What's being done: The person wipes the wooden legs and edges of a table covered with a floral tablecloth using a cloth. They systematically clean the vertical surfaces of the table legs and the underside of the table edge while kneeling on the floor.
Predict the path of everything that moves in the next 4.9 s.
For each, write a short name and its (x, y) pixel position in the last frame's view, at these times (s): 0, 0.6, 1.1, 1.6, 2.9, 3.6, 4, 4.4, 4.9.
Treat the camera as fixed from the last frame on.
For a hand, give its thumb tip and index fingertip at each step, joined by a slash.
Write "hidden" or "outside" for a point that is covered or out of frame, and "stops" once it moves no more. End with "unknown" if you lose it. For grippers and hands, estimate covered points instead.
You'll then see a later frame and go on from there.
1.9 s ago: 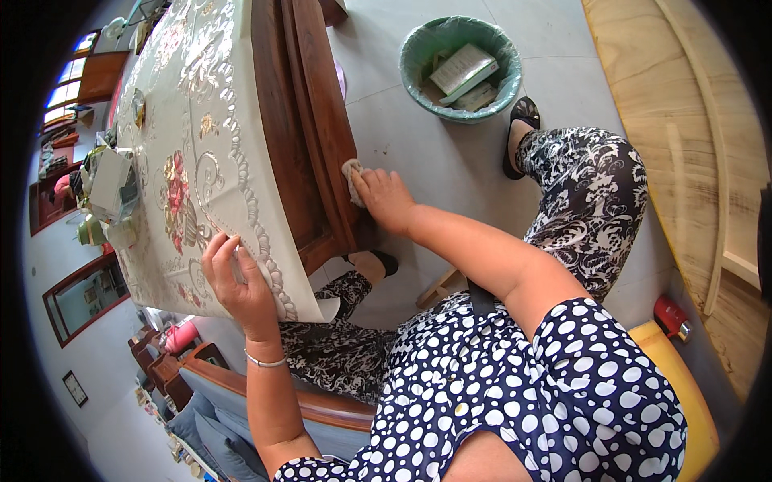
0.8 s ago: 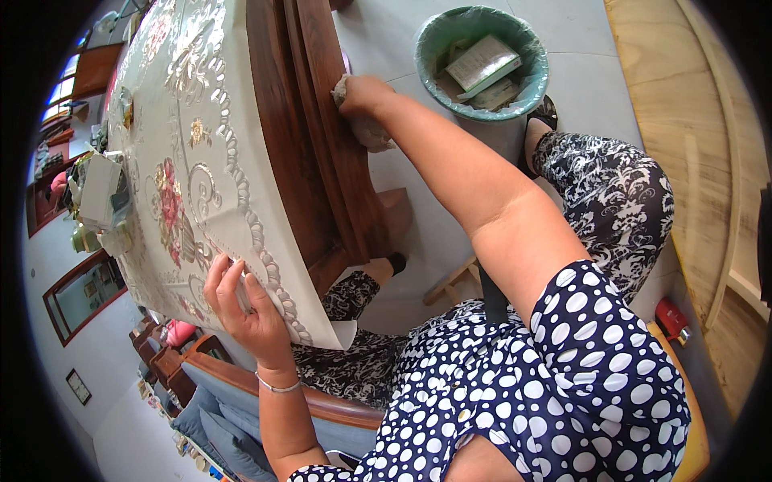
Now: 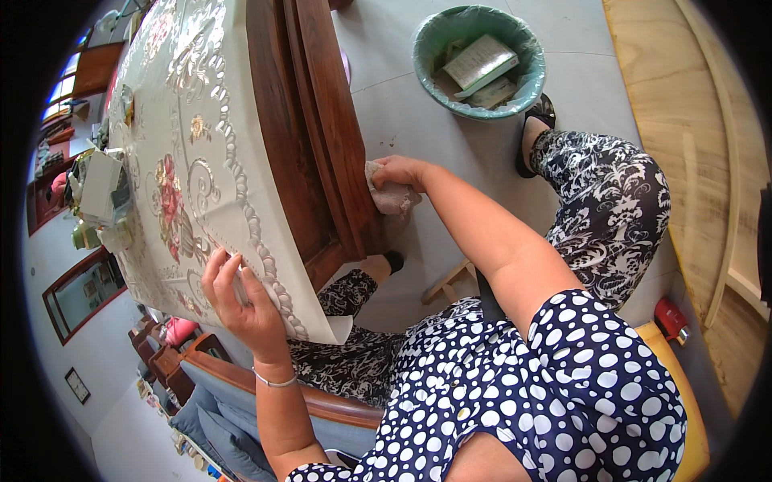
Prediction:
beige cleaning rag: (390, 194) (384, 203) (383, 207) (383, 202) (383, 224) (411, 222) (417, 226) (415, 235) (414, 228)
left hand: (242, 270)/(237, 258) (244, 277)/(237, 262) (244, 285)/(237, 270) (244, 280)/(237, 267) (245, 258)/(238, 249) (242, 279)/(236, 264) (240, 289)/(236, 272) (239, 286)/(235, 272) (237, 293)/(234, 278)
right hand: (376, 186)/(361, 180) (378, 202)/(373, 199) (378, 205)/(382, 206) (387, 203)/(374, 198) (382, 218)/(385, 195) (404, 212)/(404, 206) (414, 214)/(416, 208) (407, 222)/(411, 209) (409, 215)/(410, 204)

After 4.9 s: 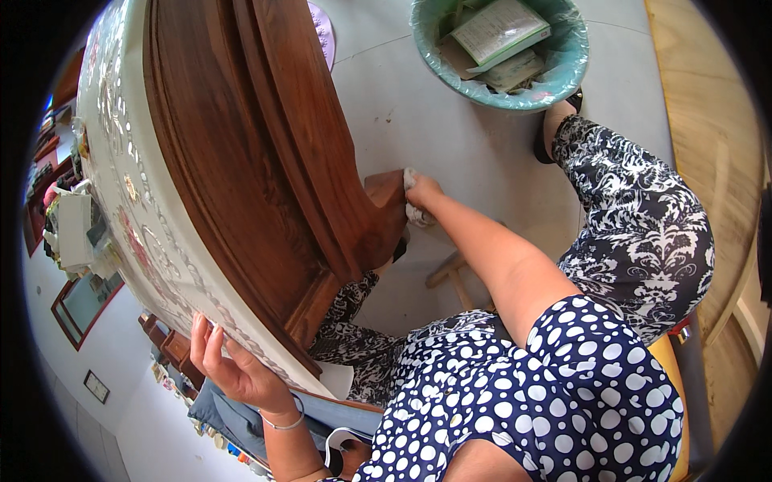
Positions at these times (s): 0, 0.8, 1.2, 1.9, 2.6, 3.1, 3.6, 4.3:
beige cleaning rag: (415, 207) (418, 219) (412, 221) (391, 227) (420, 209) (416, 206) (392, 209) (393, 205)
left hand: (227, 343)/(220, 328) (226, 329)/(218, 316) (223, 309)/(215, 301) (225, 305)/(216, 297) (230, 337)/(220, 321) (227, 333)/(219, 317) (219, 305)/(213, 294) (217, 307)/(211, 297)
right hand: (409, 194)/(410, 179) (404, 210)/(407, 193) (394, 216)/(397, 193) (378, 208)/(383, 180) (412, 195)/(412, 174) (409, 194)/(406, 174) (374, 198)/(369, 186) (384, 201)/(388, 180)

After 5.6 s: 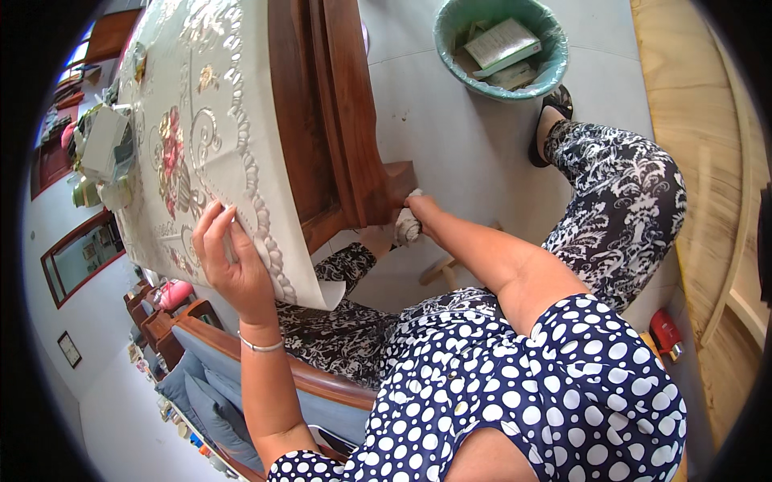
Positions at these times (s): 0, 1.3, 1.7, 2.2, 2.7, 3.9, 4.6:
beige cleaning rag: (408, 222) (388, 168) (396, 177) (394, 201) (356, 185) (322, 2) outside
left hand: (232, 226)/(231, 212) (242, 218)/(236, 204) (241, 218)/(234, 206) (237, 209)/(233, 198) (233, 206)/(232, 194) (236, 239)/(233, 224) (243, 245)/(239, 231)
right hand: (404, 202)/(403, 204) (384, 140)/(390, 123) (391, 153)/(393, 135) (384, 182)/(385, 156) (365, 214)/(353, 201) (332, 21)/(324, 10) (331, 0)/outside

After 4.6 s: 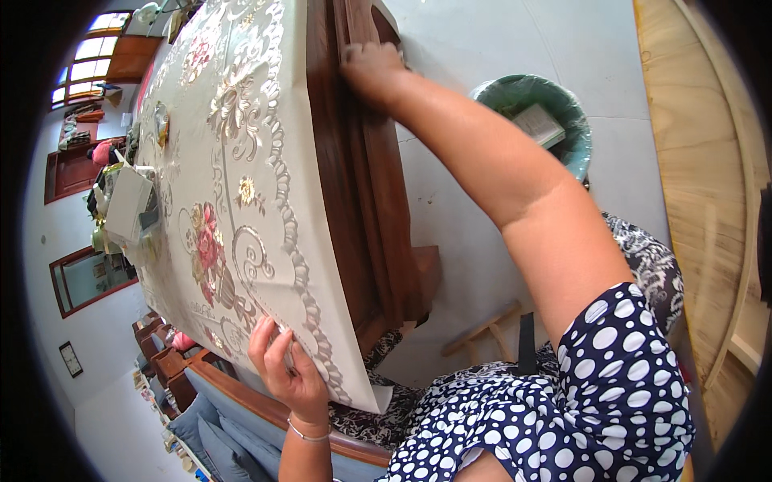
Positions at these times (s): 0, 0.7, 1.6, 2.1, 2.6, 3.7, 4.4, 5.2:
beige cleaning rag: (352, 55) (387, 247) (367, 242) (344, 123) hidden (406, 269) (353, 188) (340, 58)
left hand: (293, 344)/(289, 334) (287, 315)/(283, 307) (285, 321)/(281, 312) (286, 332)/(284, 320) (291, 344)/(287, 332) (285, 320)/(282, 311) (285, 333)/(282, 323) (286, 341)/(283, 329)
right hand: (360, 80)/(354, 71) (396, 277)/(390, 266) (382, 261)/(374, 250) (362, 146)/(355, 135) (345, 60)/(343, 43) (383, 294)/(375, 278) (365, 203)/(358, 198) (344, 73)/(338, 60)

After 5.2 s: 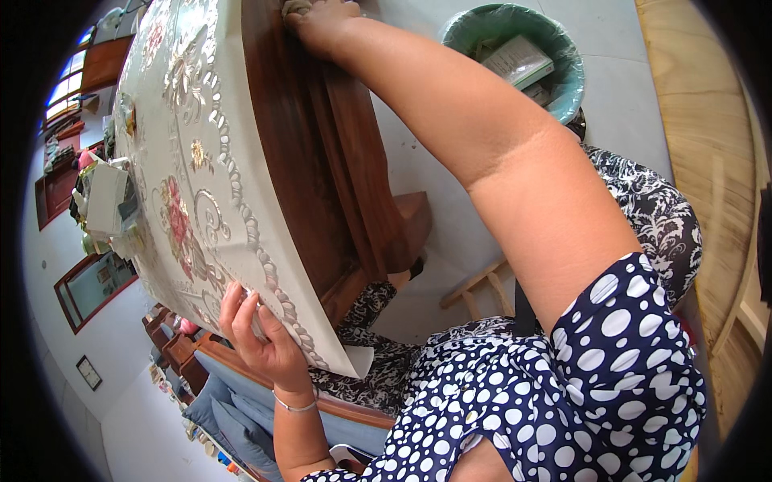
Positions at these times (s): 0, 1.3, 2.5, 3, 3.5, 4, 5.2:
beige cleaning rag: (296, 11) (375, 243) (310, 206) (320, 264) (362, 202) (288, 215) (281, 51)
left hand: (259, 308)/(254, 295) (253, 288)/(250, 278) (254, 286)/(250, 278) (250, 280)/(245, 272) (247, 282)/(243, 273) (249, 291)/(246, 280) (257, 311)/(252, 299)
right hand: (300, 25)/(295, 14) (348, 223)/(326, 198) (313, 239)/(313, 191) (346, 275)/(321, 266) (360, 209)/(362, 169) (319, 264)/(286, 219) (251, 66)/(267, 35)

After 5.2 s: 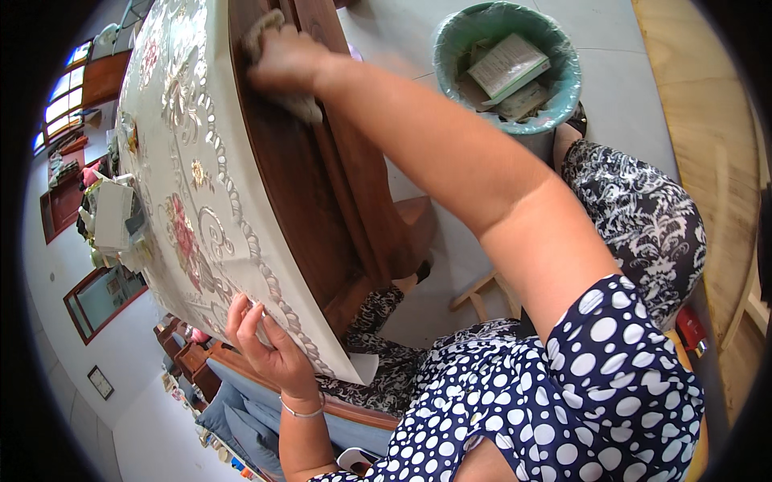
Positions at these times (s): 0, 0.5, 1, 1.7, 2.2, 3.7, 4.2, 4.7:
beige cleaning rag: (277, 60) (310, 203) (318, 205) (292, 70) (285, 73) (311, 125) (320, 83) (346, 130)
left hand: (263, 320)/(259, 309) (260, 301)/(255, 291) (260, 302)/(256, 291) (266, 321)/(261, 308) (264, 313)/(260, 302) (264, 315)/(258, 301) (267, 317)/(261, 305) (265, 307)/(259, 296)
right hand: (249, 77)/(264, 44) (322, 256)/(316, 209) (329, 247)/(323, 209) (273, 45)/(269, 19) (283, 94)/(284, 60) (290, 107)/(286, 76) (286, 41)/(291, 29) (330, 162)/(323, 147)

